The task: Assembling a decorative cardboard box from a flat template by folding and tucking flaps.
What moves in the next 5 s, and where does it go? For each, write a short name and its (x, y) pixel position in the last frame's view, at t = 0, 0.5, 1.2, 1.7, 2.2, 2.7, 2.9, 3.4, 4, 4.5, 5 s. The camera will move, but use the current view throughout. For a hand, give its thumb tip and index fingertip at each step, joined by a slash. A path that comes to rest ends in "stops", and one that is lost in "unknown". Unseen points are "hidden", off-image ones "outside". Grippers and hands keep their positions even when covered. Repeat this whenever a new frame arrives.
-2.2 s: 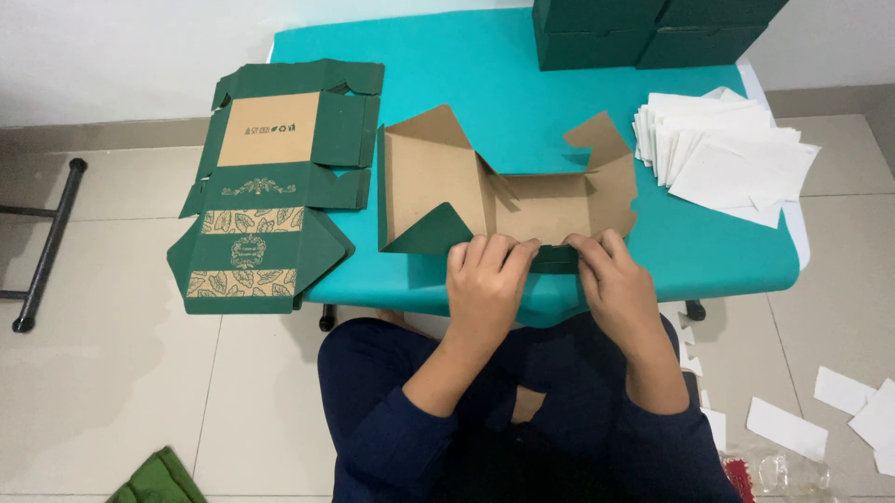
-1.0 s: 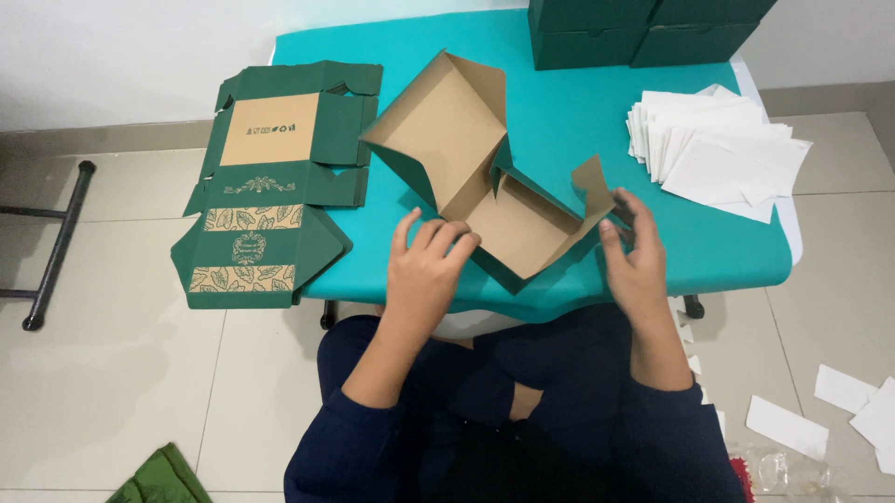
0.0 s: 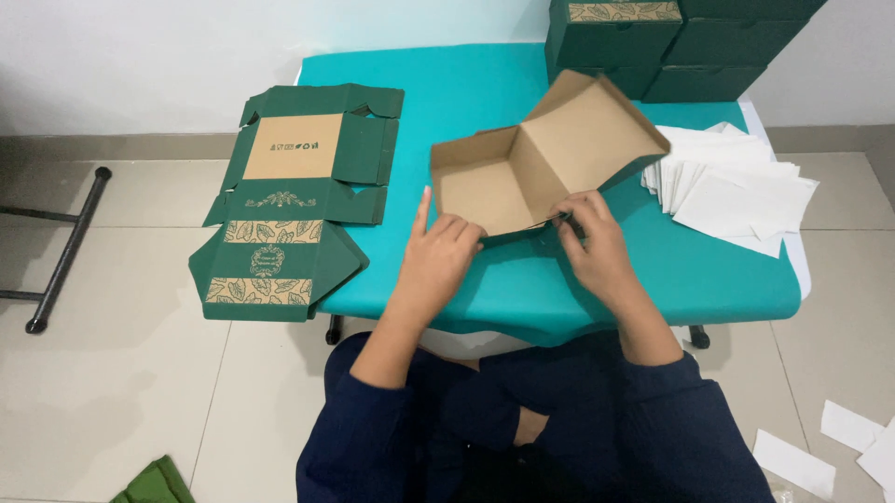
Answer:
green and kraft cardboard box with hinged lid: (531, 170) (552, 155) (551, 151) (562, 155) (559, 155) (558, 158) (557, 158) (554, 155) (559, 156) (556, 155) (528, 184)
left hand: (478, 247)/(479, 234) (497, 203)/(495, 197) (501, 212)/(500, 207) (500, 208)/(505, 198) (506, 211)/(512, 201) (513, 213)/(514, 203) (511, 213)/(511, 202) (496, 202)/(491, 195) (513, 214)/(511, 203) (510, 203)/(508, 180) (460, 168)/(472, 146)
right hand: (562, 221)/(548, 213) (588, 209)/(585, 205) (560, 198)/(552, 195) (560, 203)/(547, 193) (563, 202)/(542, 191) (553, 208)/(532, 204) (546, 209)/(532, 198) (534, 210)/(538, 200) (537, 209)/(539, 201) (534, 212)/(536, 211) (591, 211)/(575, 231)

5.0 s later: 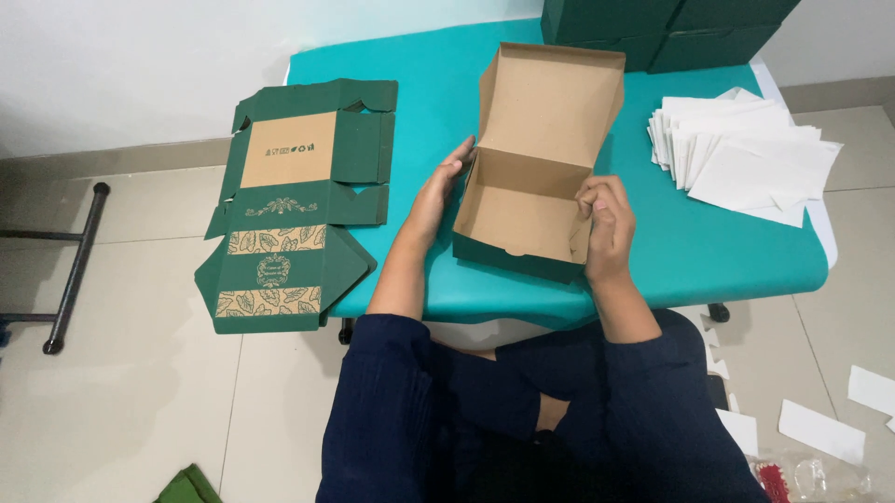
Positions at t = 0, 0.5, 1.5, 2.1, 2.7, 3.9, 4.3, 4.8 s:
green and kraft cardboard box with hinged lid: (533, 175) (534, 164) (557, 114) (550, 123) (549, 129) stops
left hand: (459, 162)/(471, 137) (475, 170)/(471, 141) (493, 112)/(488, 70) (492, 113)/(479, 62) (497, 120)/(492, 71) (500, 120)/(501, 87) stops
right hand: (601, 199)/(585, 221) (592, 197)/(599, 160) (614, 79)/(596, 91) (619, 102)/(609, 106) (620, 114)/(607, 73) (613, 93)/(597, 85) stops

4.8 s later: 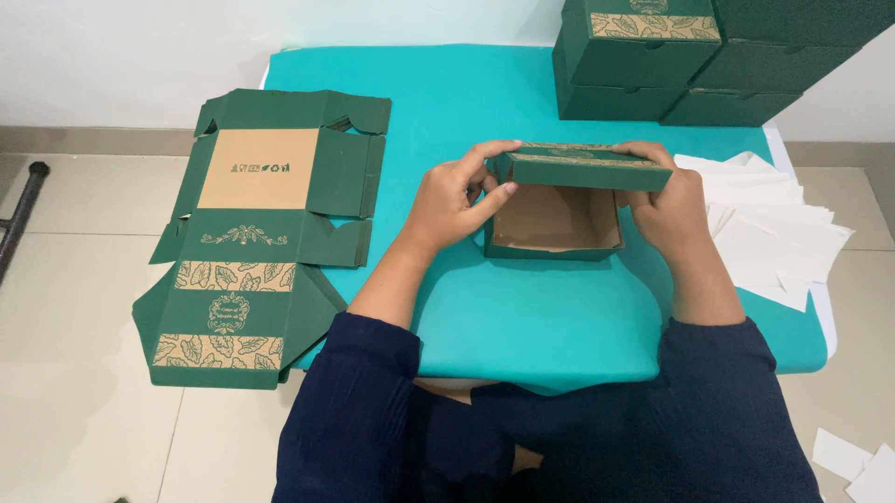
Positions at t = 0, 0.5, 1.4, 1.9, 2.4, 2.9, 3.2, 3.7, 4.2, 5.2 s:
right hand: (631, 164)/(614, 149) (631, 168)/(613, 151) (625, 173)/(612, 150) (634, 160)/(612, 145) (631, 160)/(611, 152) (615, 168)/(605, 152) (611, 179)/(606, 154) (612, 180)/(607, 156) stops

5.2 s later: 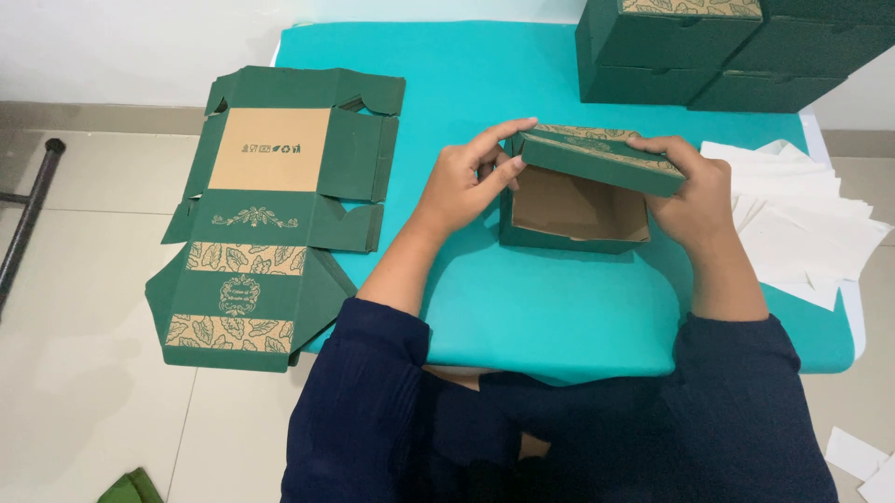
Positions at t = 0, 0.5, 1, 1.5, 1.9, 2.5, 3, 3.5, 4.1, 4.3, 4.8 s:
green and kraft cardboard box with hinged lid: (582, 187) (584, 185) (583, 166) (571, 146) (572, 146) (569, 145) (571, 148) (568, 151) (558, 150) (560, 160) (561, 161)
left hand: (522, 165)/(531, 123) (520, 172)/(533, 125) (516, 171)/(541, 135) (502, 165)/(521, 116) (505, 160)/(521, 104) (493, 164)/(501, 95) (509, 168)/(505, 105) (501, 172)/(505, 120) (487, 152)/(491, 92) (483, 143)/(492, 111) (512, 150)/(501, 107)
right hand: (635, 173)/(631, 141) (637, 175)/(634, 141) (639, 180)/(637, 131) (663, 166)/(636, 117) (619, 163)/(622, 133) (622, 164)/(617, 144) (640, 158)/(628, 145) (640, 163)/(624, 146) (629, 188)/(609, 160) (631, 197)/(610, 171) (593, 193)/(608, 171)

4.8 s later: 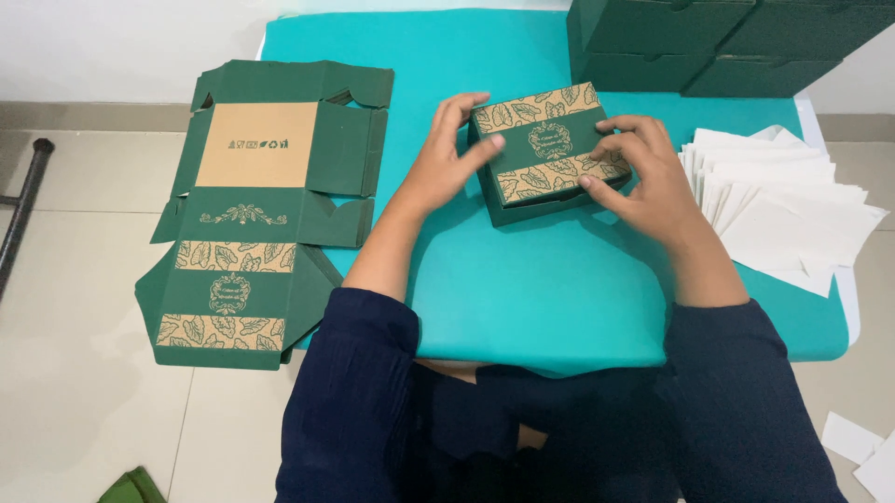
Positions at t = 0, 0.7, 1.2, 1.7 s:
green and kraft cardboard box with hinged lid: (548, 151) (550, 148) (551, 141) (536, 91)
left hand: (498, 140)/(486, 98) (518, 225)/(480, 89) (519, 205)/(506, 95) (508, 165)/(472, 64)
right hand: (581, 182)/(595, 160) (608, 157)/(624, 103) (592, 181)/(595, 123) (555, 166)/(557, 121)

